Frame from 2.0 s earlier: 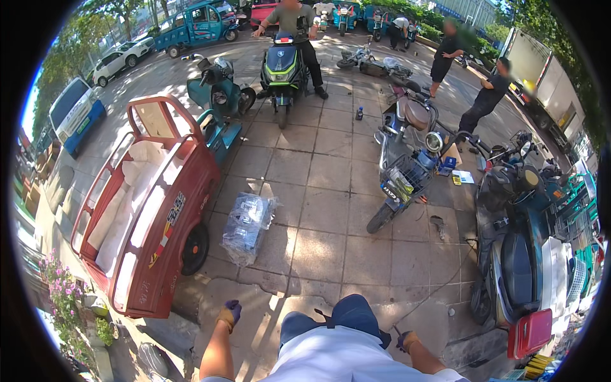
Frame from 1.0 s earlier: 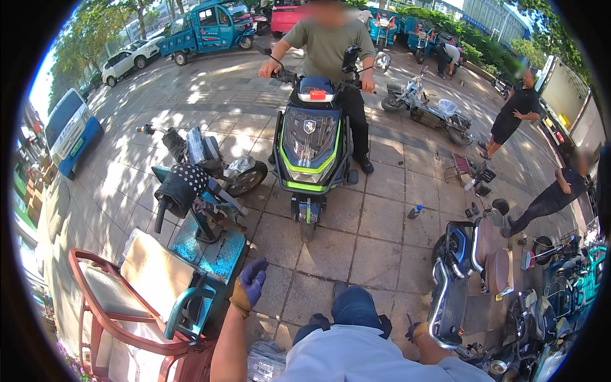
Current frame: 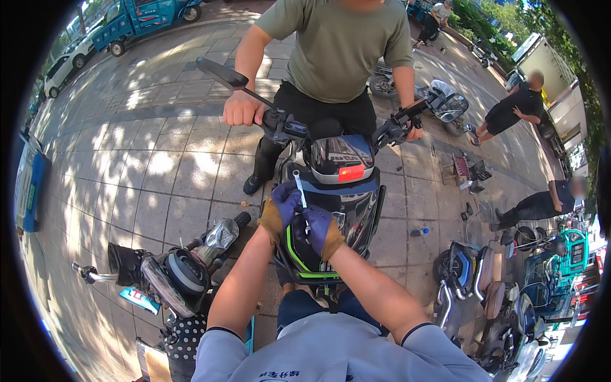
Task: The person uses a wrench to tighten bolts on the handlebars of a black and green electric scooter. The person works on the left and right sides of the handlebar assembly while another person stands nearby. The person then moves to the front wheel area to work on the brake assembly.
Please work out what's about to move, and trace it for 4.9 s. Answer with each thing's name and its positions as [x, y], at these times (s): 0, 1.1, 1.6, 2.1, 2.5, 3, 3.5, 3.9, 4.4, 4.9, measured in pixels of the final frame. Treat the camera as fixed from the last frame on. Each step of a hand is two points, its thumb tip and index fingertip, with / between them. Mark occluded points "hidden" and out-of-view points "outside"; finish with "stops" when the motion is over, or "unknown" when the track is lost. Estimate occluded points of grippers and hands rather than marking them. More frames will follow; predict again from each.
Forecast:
silver combination wrench: [302, 195] [273, 139] [273, 135] [277, 131] [279, 131] [279, 130] [291, 131] [297, 137] [274, 139] [261, 132]
left hand: [298, 192]/[299, 184] [279, 120]/[293, 119] [274, 126]/[286, 123] [273, 130]/[284, 131] [275, 128]/[288, 128] [278, 124]/[289, 128] [289, 131]/[298, 133] [292, 141]/[300, 141] [267, 150]/[260, 142] [256, 146]/[250, 142]
right hand: [304, 210]/[295, 211] [263, 146]/[256, 142] [262, 140]/[256, 137] [259, 137]/[255, 131] [263, 139]/[259, 134] [261, 140]/[257, 136] [267, 141]/[266, 138] [270, 151]/[274, 148] [273, 146]/[263, 144] [268, 121]/[262, 111]

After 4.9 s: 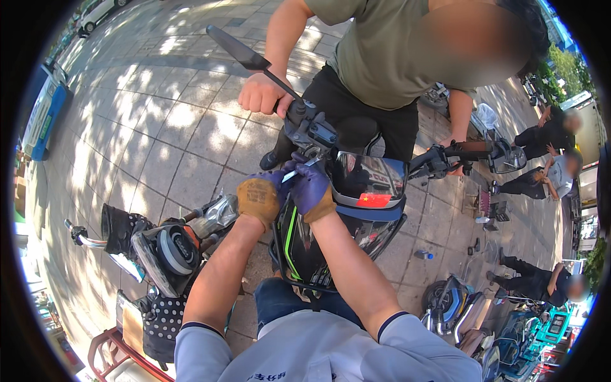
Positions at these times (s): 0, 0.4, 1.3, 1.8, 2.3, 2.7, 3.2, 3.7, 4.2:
silver combination wrench: [290, 175] [292, 171] [290, 165] [294, 149] [290, 150] [294, 148] [292, 145] [290, 161] [301, 169]
left hand: [284, 186]/[279, 179] [283, 183]/[280, 178] [274, 175]/[279, 168] [275, 153]/[277, 147] [281, 155]/[272, 151] [283, 153]/[275, 150] [281, 146]/[274, 144] [274, 174]/[272, 174] [291, 185]/[290, 171]
right hand: [298, 168]/[295, 156] [299, 161]/[297, 153] [297, 154]/[296, 147] [297, 152]/[295, 145] [321, 161]/[344, 150] [319, 157]/[347, 157] [318, 157]/[349, 157] [327, 157]/[351, 156] [330, 155]/[353, 155]

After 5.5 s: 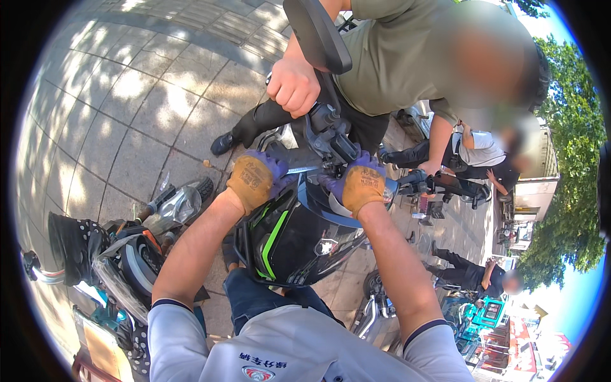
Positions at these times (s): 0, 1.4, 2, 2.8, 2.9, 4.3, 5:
silver combination wrench: [297, 171] [281, 154] [306, 188] [315, 192] [317, 193] [296, 157] [308, 171]
left hand: [285, 181]/[277, 171] [273, 159]/[264, 154] [301, 201]/[296, 195] [312, 214]/[310, 199] [313, 214]/[311, 197] [285, 147]/[292, 153] [293, 170]/[300, 174]
right hand: [323, 177]/[356, 150] [327, 173]/[345, 169] [328, 172]/[347, 171] [333, 168]/[348, 170] [333, 168]/[347, 170] [330, 171]/[351, 168] [334, 173]/[353, 168]

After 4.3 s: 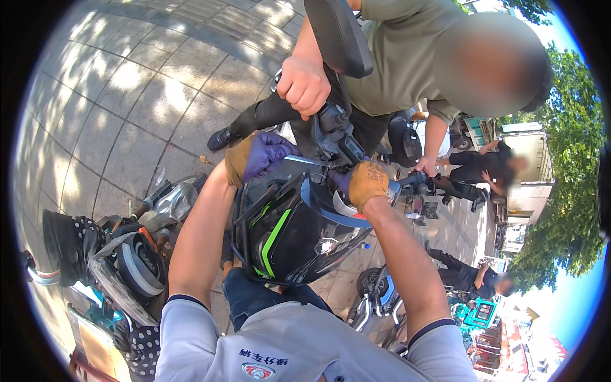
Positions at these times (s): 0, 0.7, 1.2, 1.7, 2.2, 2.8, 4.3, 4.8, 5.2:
silver combination wrench: [300, 159] [311, 174] [297, 154] [306, 183] [316, 192] [297, 165] [323, 175] [311, 141] [316, 174]
left hand: [289, 149]/[296, 156] [297, 172]/[303, 176] [288, 138]/[291, 145] [292, 189]/[295, 187] [306, 204]/[311, 196] [286, 153]/[293, 160] [312, 192]/[320, 180] [294, 135]/[302, 140] [299, 182]/[308, 175]
right hand: [332, 174]/[352, 171] [336, 175]/[354, 171] [335, 173]/[354, 170] [336, 173]/[354, 170] [336, 173]/[354, 171] [335, 171]/[353, 171] [357, 161]/[354, 158] [366, 164]/[366, 164] [359, 163]/[369, 164]

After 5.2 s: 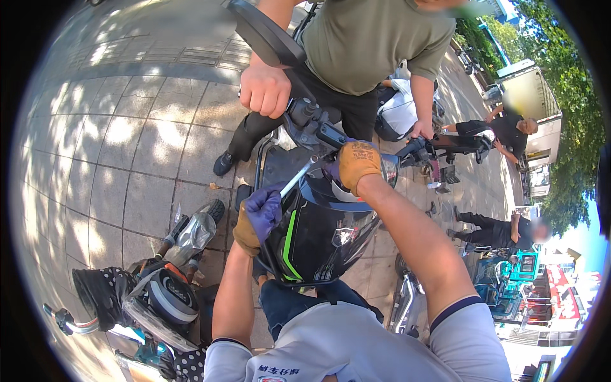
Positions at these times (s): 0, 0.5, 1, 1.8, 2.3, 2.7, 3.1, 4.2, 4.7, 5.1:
silver combination wrench: [291, 183] [307, 185] [316, 187] [292, 154] [292, 159] [323, 190] [299, 183] [302, 184] [316, 198] [303, 181]
left hand: [277, 195]/[285, 187] [299, 203]/[302, 189] [315, 211]/[315, 193] [276, 144]/[286, 149] [277, 155]/[286, 158] [323, 211]/[317, 194] [285, 194]/[293, 190] [293, 199]/[297, 181] [324, 217]/[324, 204] [295, 192]/[305, 192]

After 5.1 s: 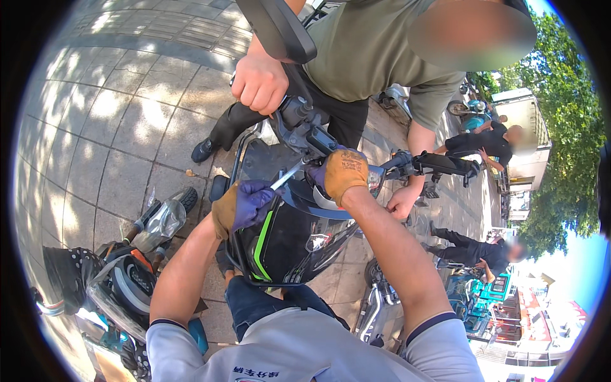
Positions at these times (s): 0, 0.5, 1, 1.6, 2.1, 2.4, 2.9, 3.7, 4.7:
silver combination wrench: [281, 181] [279, 180] [296, 190] [277, 175] [273, 162] [280, 181] [284, 187] [285, 184] [289, 190]
left hand: [271, 192]/[282, 193] [270, 193]/[280, 193] [293, 212]/[291, 204] [264, 189]/[274, 189] [255, 167]/[262, 173] [269, 198]/[279, 198] [282, 207]/[290, 203] [278, 203]/[288, 201] [287, 211]/[296, 208]

